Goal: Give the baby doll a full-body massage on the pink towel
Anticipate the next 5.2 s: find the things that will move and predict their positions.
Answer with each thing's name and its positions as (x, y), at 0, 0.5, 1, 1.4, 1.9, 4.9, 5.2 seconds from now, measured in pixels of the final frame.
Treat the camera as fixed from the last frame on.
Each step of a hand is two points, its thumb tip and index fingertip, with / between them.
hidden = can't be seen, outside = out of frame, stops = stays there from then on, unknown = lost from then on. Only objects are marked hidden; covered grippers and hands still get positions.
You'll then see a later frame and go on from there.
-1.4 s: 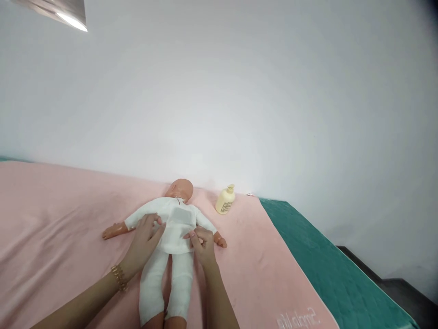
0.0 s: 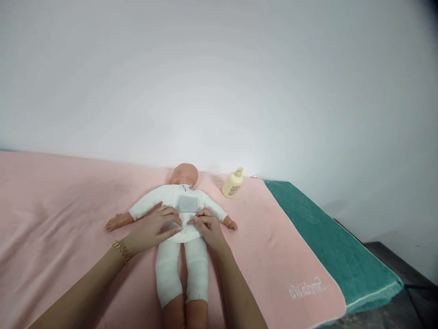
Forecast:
left hand: (181, 227)/(181, 228) (180, 216)/(182, 219) (179, 202)/(181, 210) (184, 197)/(185, 202) (181, 198)/(183, 199) (178, 237)/(183, 234) (180, 226)/(181, 227)
right hand: (194, 217)/(186, 223) (197, 212)/(188, 216) (198, 199)/(191, 207) (192, 191)/(185, 200) (192, 194)/(186, 199) (194, 221)/(187, 230) (195, 214)/(188, 223)

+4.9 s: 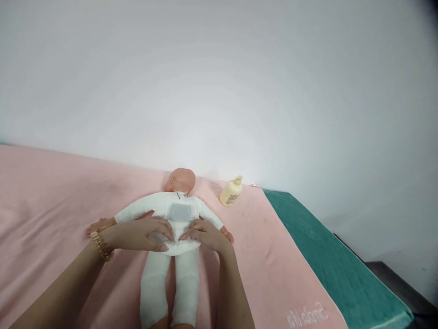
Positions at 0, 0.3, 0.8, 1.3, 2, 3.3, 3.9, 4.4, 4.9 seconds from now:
left hand: (168, 248)/(174, 245) (172, 235)/(173, 236) (171, 239)/(180, 228) (179, 217)/(176, 223) (183, 220)/(183, 207) (182, 225)/(181, 204) (169, 272)/(179, 250) (171, 264)/(176, 249) (170, 251)/(178, 238)
right hand: (187, 231)/(180, 240) (189, 222)/(180, 233) (188, 217)/(183, 225) (191, 210)/(187, 213) (182, 209)/(180, 203) (189, 209)/(188, 200) (183, 241)/(188, 254) (186, 237)/(188, 249) unknown

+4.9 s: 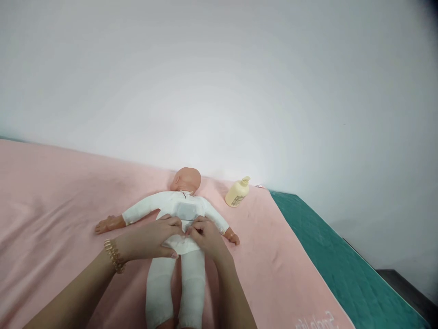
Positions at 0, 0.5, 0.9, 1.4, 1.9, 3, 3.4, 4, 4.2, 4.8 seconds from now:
left hand: (176, 253)/(184, 239) (174, 242)/(183, 230) (187, 218)/(188, 205) (186, 217)/(186, 208) (185, 215)/(185, 206) (184, 212)/(185, 199) (176, 251)/(179, 251) (174, 255)/(180, 245) (172, 258)/(180, 245) (177, 242)/(179, 234)

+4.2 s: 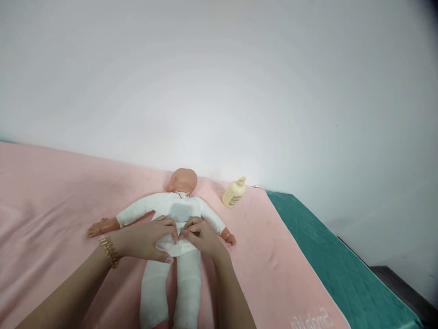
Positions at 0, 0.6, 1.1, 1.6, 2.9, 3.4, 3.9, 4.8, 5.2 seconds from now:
left hand: (167, 259)/(176, 246) (173, 243)/(175, 235) (180, 221)/(176, 224) (181, 212)/(179, 209) (179, 213)/(179, 201) (165, 270)/(171, 259) (172, 278)/(178, 262) (173, 251)/(177, 241) (177, 245)/(182, 230)
right hand: (185, 233)/(177, 241) (183, 225)/(176, 229) (188, 216)/(182, 218) (186, 209)/(182, 208) (191, 209)/(186, 201) (186, 241)/(177, 254) (185, 244)/(178, 256) (188, 224)/(178, 234) (188, 219)/(181, 226)

